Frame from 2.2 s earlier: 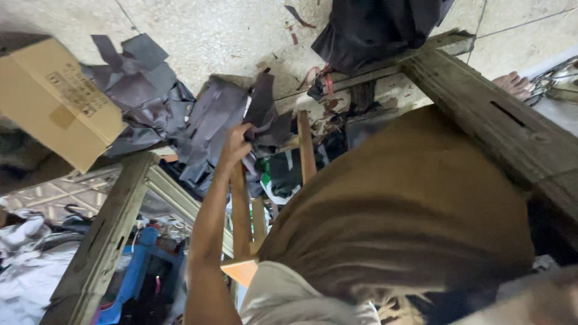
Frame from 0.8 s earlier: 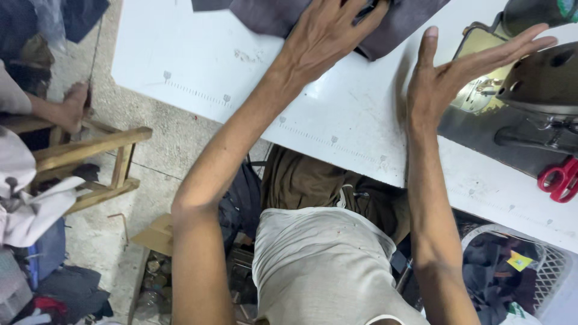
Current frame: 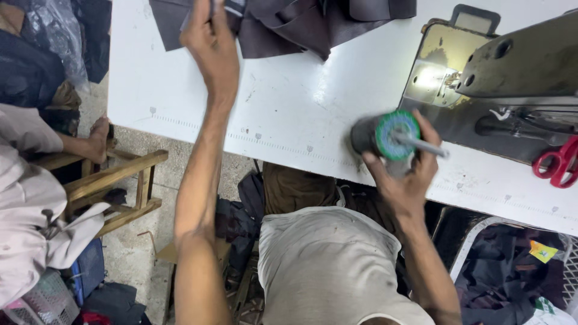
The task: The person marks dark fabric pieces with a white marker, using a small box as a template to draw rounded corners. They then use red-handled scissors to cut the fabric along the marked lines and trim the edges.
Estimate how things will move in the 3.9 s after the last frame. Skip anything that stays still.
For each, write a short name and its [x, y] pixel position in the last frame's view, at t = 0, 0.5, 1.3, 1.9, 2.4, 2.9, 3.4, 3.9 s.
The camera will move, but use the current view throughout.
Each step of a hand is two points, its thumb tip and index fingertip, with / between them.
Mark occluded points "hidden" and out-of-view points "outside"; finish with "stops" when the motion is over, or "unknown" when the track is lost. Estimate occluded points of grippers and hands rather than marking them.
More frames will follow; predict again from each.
bunch of dark leather pieces: [289, 23] [228, 67] stops
small rectangular dark leather patch: hidden [383, 113] [398, 128] [398, 128] [398, 128] [364, 143] [350, 141] [347, 142]
long dark leather strip: hidden [298, 83] [322, 107] [273, 63] stops
black spool-shaped glue pot with green top: [387, 136] [483, 174] [477, 182] stops
silver-handled glue brush: [421, 144] [421, 144] [535, 199] [529, 201] outside [528, 227] [382, 136] [367, 131]
left hand: outside [365, 118]/[375, 101] [320, 125]/[338, 110] [369, 122]/[384, 116] [465, 201]/[491, 154] [331, 149]/[335, 127] [322, 145]/[325, 129] [320, 142]/[323, 127]
right hand: [363, 158]/[414, 118] [462, 181]/[529, 174] [519, 187]/[522, 191] [509, 187]/[509, 192] outside [554, 245]/[548, 241] [394, 139]/[396, 138] [374, 134]/[378, 132]

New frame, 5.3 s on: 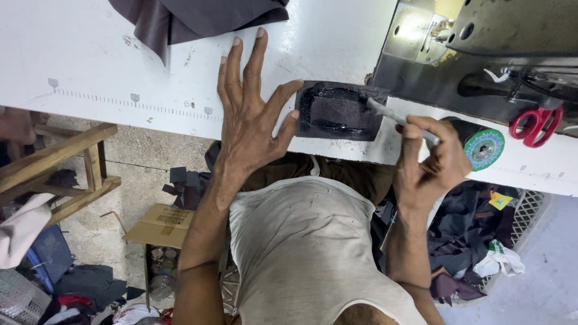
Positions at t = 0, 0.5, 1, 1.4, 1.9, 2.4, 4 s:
small rectangular dark leather patch: [340, 111] [338, 115] [338, 114] [338, 116] [333, 119] [331, 115] outside
long dark leather strip: [226, 14] [226, 14] [226, 14] [226, 14] [226, 14] [226, 14] outside
silver-handled glue brush: [403, 122] [405, 145] [407, 135] [409, 160] [374, 120] [325, 140] [396, 166]
left hand: [293, 110]/[300, 91] [295, 101]/[296, 97] [293, 101]/[295, 95] [293, 102]/[293, 91] [291, 104]/[287, 79] [289, 102]/[287, 81] [214, 1]/outside
right hand: [418, 123]/[419, 123] [414, 146]/[418, 147] [411, 143]/[418, 140] [420, 161]/[421, 162] [377, 118]/[384, 116] [328, 139]/[330, 133] [424, 170]/[415, 163]

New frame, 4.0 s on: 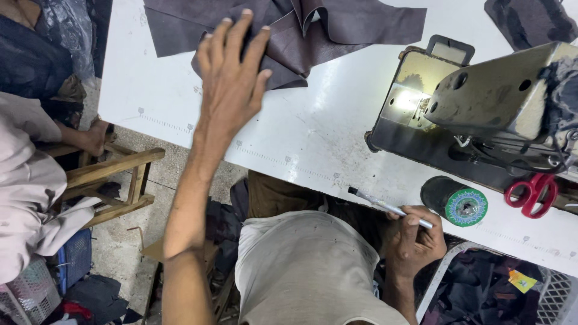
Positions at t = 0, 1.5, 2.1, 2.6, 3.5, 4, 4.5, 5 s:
long dark leather strip: [262, 61] hidden [287, 111] [290, 107] [288, 137] [267, 127] [299, 138] [283, 136]
silver-handled glue brush: [390, 209] [390, 208] [491, 254] [501, 216] [502, 210] [508, 221] [494, 238] [250, 125]
right hand: [413, 215]/[409, 210] [413, 218]/[408, 214] [523, 279]/[507, 271] [490, 208]/[508, 212] [402, 185]/[426, 179] [513, 222]/[520, 226] [519, 258]/[508, 246] [252, 124]/[257, 118]

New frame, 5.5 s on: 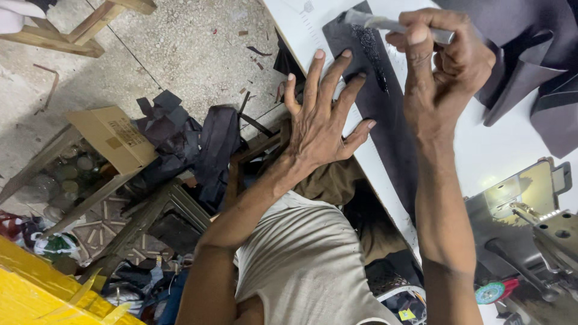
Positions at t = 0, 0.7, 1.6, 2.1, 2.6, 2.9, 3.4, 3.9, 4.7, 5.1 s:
long dark leather strip: [390, 126] [387, 122] [393, 127] [402, 130] [402, 141] [407, 148] [400, 151] [400, 147] [392, 147] [398, 149]
silver-handled glue brush: [397, 27] [397, 33] [424, 91] [453, 171] [484, 277] outside [495, 319] [471, 229] [476, 298] [470, 302]
left hand: [370, 120]/[358, 77] [370, 120]/[357, 75] [373, 118]/[358, 66] [378, 113]/[363, 63] [381, 107]/[365, 55] [386, 114]/[377, 68] [387, 142]/[386, 110] [393, 148]/[391, 116] [403, 222]/[419, 220] [398, 222]/[421, 219]
right hand: [414, 27]/[408, 18] [400, 36]/[404, 32] [427, 91]/[431, 96] [451, 163]/[458, 169] [492, 287]/[486, 290] outside outside/[500, 324] [469, 228]/[473, 228] [475, 297]/[473, 296] [473, 311]/[469, 310]

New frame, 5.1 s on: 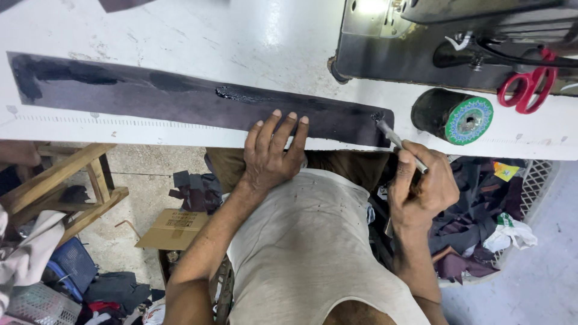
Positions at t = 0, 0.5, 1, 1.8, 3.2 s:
long dark leather strip: [206, 99] [218, 98] [227, 99] [219, 97] [217, 92]
silver-handled glue brush: [402, 145] [424, 136] [430, 167] [439, 141] [199, 87]
left hand: [295, 139]/[305, 119] [365, 151]/[377, 134] [364, 153]/[376, 136] [364, 153]/[379, 137] [365, 161]/[381, 139]
right hand: [412, 151]/[415, 152] [426, 140]/[429, 140] [435, 167]/[435, 171] [443, 147]/[440, 147] [193, 103]/[190, 78]

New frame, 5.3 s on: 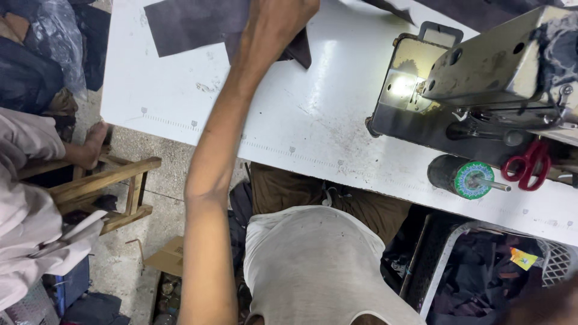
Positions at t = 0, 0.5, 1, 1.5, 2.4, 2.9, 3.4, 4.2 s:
wide dark leather strip: hidden [391, 73] [316, 116] [273, 71] [294, 108] [289, 108] [287, 109] [283, 152]
silver-handled glue brush: [493, 184] [493, 184] [493, 184] [522, 203] [377, 152] [369, 140] [367, 171] [362, 147]
right hand: [477, 224]/[528, 214] [334, 116]/[368, 84] [415, 192]/[442, 184] [539, 227]/[538, 221] [397, 160]/[399, 157] [387, 151]/[388, 150] [400, 176]/[393, 178] [378, 153]/[381, 153]

